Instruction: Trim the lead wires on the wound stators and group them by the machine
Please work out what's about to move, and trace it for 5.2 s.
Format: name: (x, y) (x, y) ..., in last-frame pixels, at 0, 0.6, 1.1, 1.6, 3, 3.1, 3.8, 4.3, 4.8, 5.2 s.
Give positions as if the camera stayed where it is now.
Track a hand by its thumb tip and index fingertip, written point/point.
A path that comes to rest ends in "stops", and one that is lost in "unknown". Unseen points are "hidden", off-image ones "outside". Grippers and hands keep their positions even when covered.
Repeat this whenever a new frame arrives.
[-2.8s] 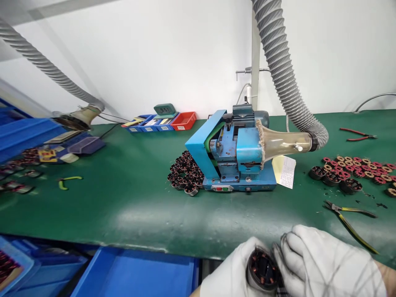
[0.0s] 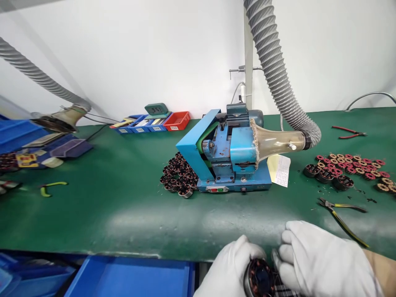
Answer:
black wound stator with copper coils: (259, 278) (257, 233) (254, 231) (255, 233) (255, 234) (255, 234) (254, 234) (248, 238) (250, 238) (251, 236)
left hand: (266, 284)/(263, 263) (257, 237)/(254, 223) (259, 244)/(251, 213) (263, 254)/(252, 213) (262, 246)/(255, 216) (263, 248)/(255, 216) (263, 244)/(256, 220) (262, 249)/(247, 222) (262, 250)/(251, 225) (254, 244)/(254, 222)
right hand: (282, 261)/(283, 270) (256, 227)/(254, 232) (261, 223)/(260, 221) (265, 226)/(262, 220) (265, 239)/(255, 227) (266, 238)/(255, 225) (264, 265)/(260, 271) (257, 227)/(249, 218) unknown

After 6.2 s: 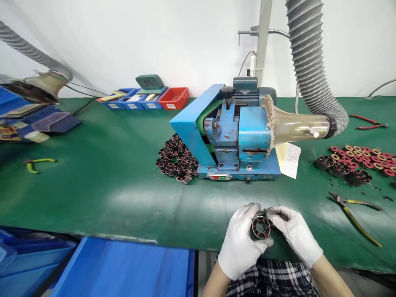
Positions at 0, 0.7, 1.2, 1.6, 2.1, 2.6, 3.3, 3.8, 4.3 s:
left hand: (266, 240)/(262, 209) (270, 241)/(262, 211) (269, 240)/(262, 208) (269, 244)/(256, 203) (272, 246)/(259, 204) (269, 241)/(259, 210) (264, 237)/(257, 223) (265, 236)/(259, 226) (264, 235)/(262, 231)
right hand: (268, 213)/(267, 212) (273, 218)/(270, 212) (264, 235)/(260, 240) (277, 212)/(276, 207) (280, 204)/(279, 198) (288, 212)/(287, 209) (265, 240)/(256, 229) (262, 223)/(261, 229) (264, 224)/(263, 228)

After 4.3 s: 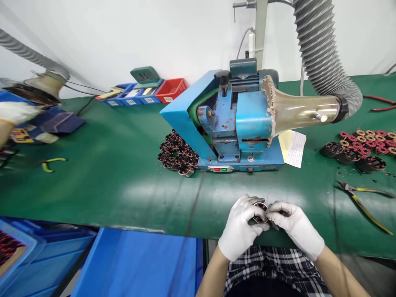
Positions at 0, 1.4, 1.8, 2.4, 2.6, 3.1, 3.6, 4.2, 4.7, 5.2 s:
black wound stator with copper coils: (260, 214) (260, 216) (272, 220) (268, 212) (269, 215) (269, 219) (269, 218) (259, 216) (266, 229) (274, 233)
left hand: (268, 224)/(266, 220) (266, 235)/(259, 205) (296, 239)/(283, 194) (268, 218)/(274, 218) (269, 218)/(275, 218) (269, 218)/(274, 221) (268, 221)/(274, 216) (269, 225)/(270, 220) (270, 238)/(276, 221) (276, 239)/(280, 215)
right hand: (267, 215)/(266, 218) (282, 201)/(277, 193) unknown

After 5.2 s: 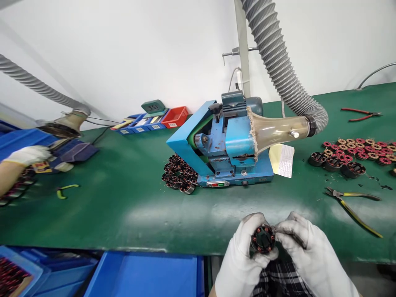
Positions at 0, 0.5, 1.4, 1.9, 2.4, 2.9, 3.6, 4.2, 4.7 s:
black wound stator with copper coils: (262, 238) (258, 245) (248, 223) (255, 227) stops
left hand: (265, 246)/(265, 221) (269, 263)/(272, 252) (257, 233)/(249, 209) (255, 238)/(256, 209) (263, 238)/(257, 214) (262, 237)/(258, 217) (264, 239)/(258, 219) stops
right hand: (279, 230)/(272, 238) (275, 227)/(273, 237) (281, 212)/(277, 218) (267, 230)/(255, 231) (282, 198)/(283, 197) (259, 217)/(261, 223) (264, 216)/(262, 209) (270, 224)/(269, 219) (275, 213)/(278, 219)

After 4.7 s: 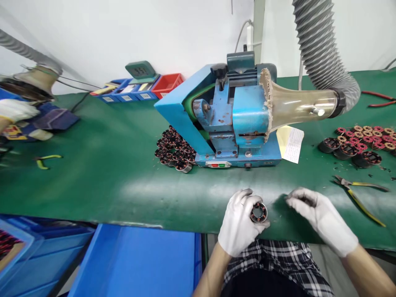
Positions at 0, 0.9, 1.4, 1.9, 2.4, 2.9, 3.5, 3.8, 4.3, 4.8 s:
black wound stator with copper coils: (259, 212) (259, 212) (258, 213) (263, 213) (267, 211) (268, 213) (269, 217) (268, 218) (269, 220) (269, 221)
left hand: (266, 223)/(262, 203) (256, 223)/(260, 197) (261, 223)/(261, 201) (280, 224)/(267, 193) (265, 220)/(272, 213) (265, 221)/(271, 216) (268, 217)/(273, 219) (269, 218)/(273, 219) (270, 217)/(275, 220) (269, 219)/(276, 221)
right hand: (283, 200)/(285, 205) (273, 220)/(269, 218) (285, 204)/(281, 207) unknown

